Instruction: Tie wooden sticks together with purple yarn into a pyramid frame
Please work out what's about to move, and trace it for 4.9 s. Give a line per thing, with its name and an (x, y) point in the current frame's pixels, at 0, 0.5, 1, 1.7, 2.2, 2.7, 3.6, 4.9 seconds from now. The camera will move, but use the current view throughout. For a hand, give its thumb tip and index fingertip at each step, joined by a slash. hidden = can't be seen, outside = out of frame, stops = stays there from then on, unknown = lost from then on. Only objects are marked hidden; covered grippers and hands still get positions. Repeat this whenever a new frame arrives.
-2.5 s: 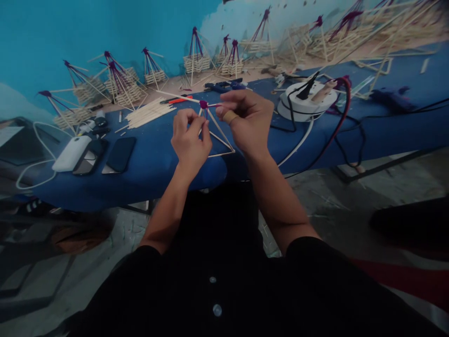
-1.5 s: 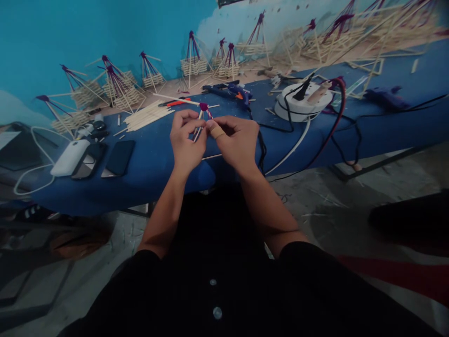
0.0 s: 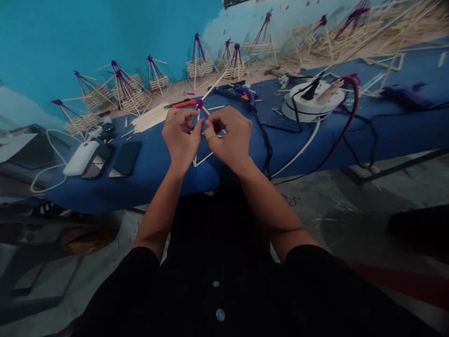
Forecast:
left hand: (202, 117)/(198, 113) (206, 110)/(201, 128) (202, 112)/(200, 119) (200, 122)/(200, 121) (200, 111)/(199, 110) (200, 110)/(198, 111) (202, 110)/(202, 114) (168, 105)/(179, 121)
right hand: (204, 124)/(206, 129) (196, 122)/(202, 131) (205, 120)/(207, 126) (200, 115)/(198, 115) (197, 115)/(202, 115) (198, 115)/(204, 114) (201, 106)/(209, 110) (205, 103)/(212, 112)

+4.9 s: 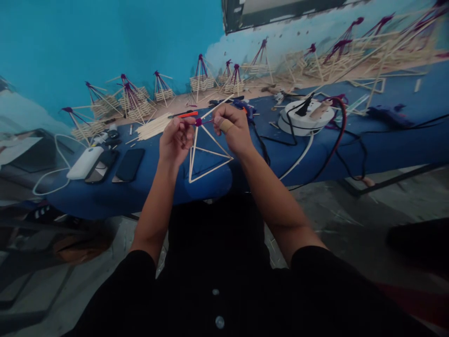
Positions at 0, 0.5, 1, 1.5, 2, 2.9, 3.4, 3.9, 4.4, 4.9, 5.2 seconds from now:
wooden stick pyramid frame with purple yarn: (203, 148) (200, 149) (202, 141) (204, 144) (197, 140) (196, 140) (195, 146) (208, 141) stops
left hand: (175, 117)/(183, 130) (182, 109)/(187, 125) (183, 95)/(178, 114) (185, 96)/(178, 119) (187, 98)/(182, 117) (194, 105)/(186, 105) (196, 108)/(185, 107) (201, 111)/(194, 111) (202, 100)/(197, 102) (205, 103)/(198, 98) (204, 107)/(195, 98)
right hand: (209, 115)/(214, 124) (208, 115)/(206, 122) (205, 109)/(209, 117) (204, 113)/(209, 118) (199, 110)/(209, 113) (196, 106)/(198, 107) (193, 105)/(203, 100) (190, 106)/(199, 103) (200, 101)/(204, 98) (202, 103)/(205, 103) (206, 105)/(205, 102)

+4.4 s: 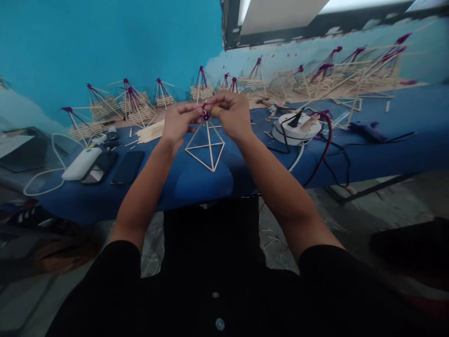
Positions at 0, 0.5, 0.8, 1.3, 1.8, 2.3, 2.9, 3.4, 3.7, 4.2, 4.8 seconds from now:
left hand: (205, 109)/(201, 110) (208, 111)/(201, 106) (207, 115)/(198, 106) (210, 112)/(199, 109) (208, 112)/(205, 111) (206, 112)/(205, 116) (196, 125)/(193, 127) (201, 125)/(196, 132) (198, 106)/(191, 120) (202, 111)/(192, 122) (201, 112)/(201, 119)
right hand: (203, 109)/(207, 106) (205, 111)/(208, 111) (208, 113)/(208, 110) (206, 114)/(210, 115) (208, 114)/(209, 111) (202, 115)/(211, 112) (214, 122)/(214, 120) (212, 117)/(217, 122) (209, 108)/(215, 114) (206, 99)/(217, 113) (209, 98)/(216, 113)

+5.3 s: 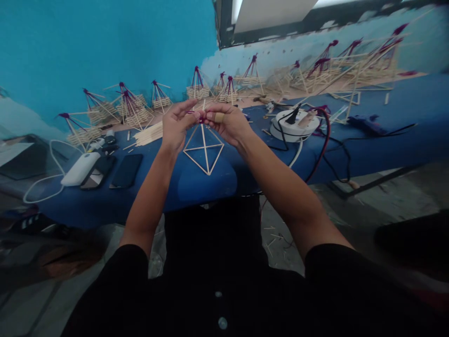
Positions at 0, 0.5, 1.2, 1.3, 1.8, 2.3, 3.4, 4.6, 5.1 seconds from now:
left hand: (203, 110)/(195, 104) (196, 98)/(195, 112) (202, 109)/(200, 116) (205, 113)/(202, 117) (207, 119)/(206, 123) (208, 120)/(206, 120) (202, 115)/(200, 116) (209, 117)/(201, 108) (207, 119)/(199, 108)
right hand: (200, 114)/(207, 110) (198, 103)/(207, 112) (197, 107)/(209, 115) (200, 112)/(210, 114) (204, 109)/(214, 108) (202, 103)/(215, 107) (197, 118)/(206, 112) (200, 118)/(206, 116) (199, 122)/(203, 115)

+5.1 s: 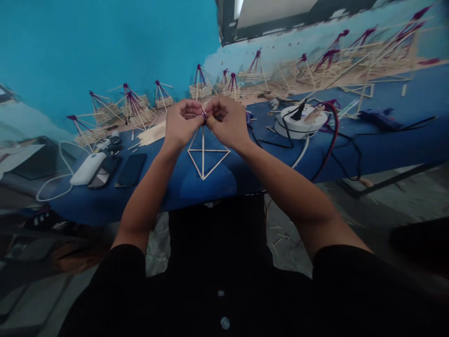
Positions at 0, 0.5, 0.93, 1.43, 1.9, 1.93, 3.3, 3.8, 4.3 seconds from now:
wooden stick pyramid frame with purple yarn: (205, 149) (204, 149) (205, 149) (207, 149) (206, 149) (207, 149) (192, 135) (190, 139) (190, 139)
left hand: (209, 117)/(200, 107) (206, 119)/(198, 111) (203, 120)/(199, 111) (206, 121)/(196, 99) (204, 117)/(198, 104) (203, 116)/(197, 104) (188, 103)/(182, 111) (181, 106)/(177, 114) (180, 112)/(175, 116)
right hand: (200, 121)/(204, 114) (201, 124)/(204, 120) (200, 119)/(205, 115) (198, 116)/(210, 108) (204, 116)/(212, 111) (204, 116)/(212, 110) (191, 103)/(198, 107) (191, 114)/(194, 114) (192, 117)/(194, 118)

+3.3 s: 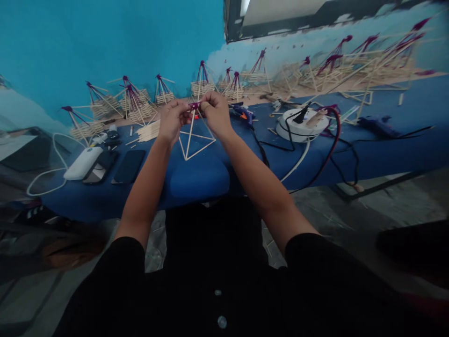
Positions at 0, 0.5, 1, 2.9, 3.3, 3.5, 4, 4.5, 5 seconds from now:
left hand: (191, 99)/(184, 107) (183, 102)/(178, 110) (182, 108)/(177, 112) (196, 119)/(188, 127) (188, 119)/(187, 118) (189, 117)/(186, 110) (190, 112)/(187, 102) (188, 105)/(185, 103) (189, 105)/(185, 102)
right hand: (194, 99)/(200, 104) (193, 111)/(196, 112) (194, 114)/(196, 115) (188, 118)/(192, 117) (184, 112)/(193, 116) (185, 106)/(194, 115) (184, 110)/(193, 116) (187, 115)/(194, 116) (186, 113)/(188, 111)

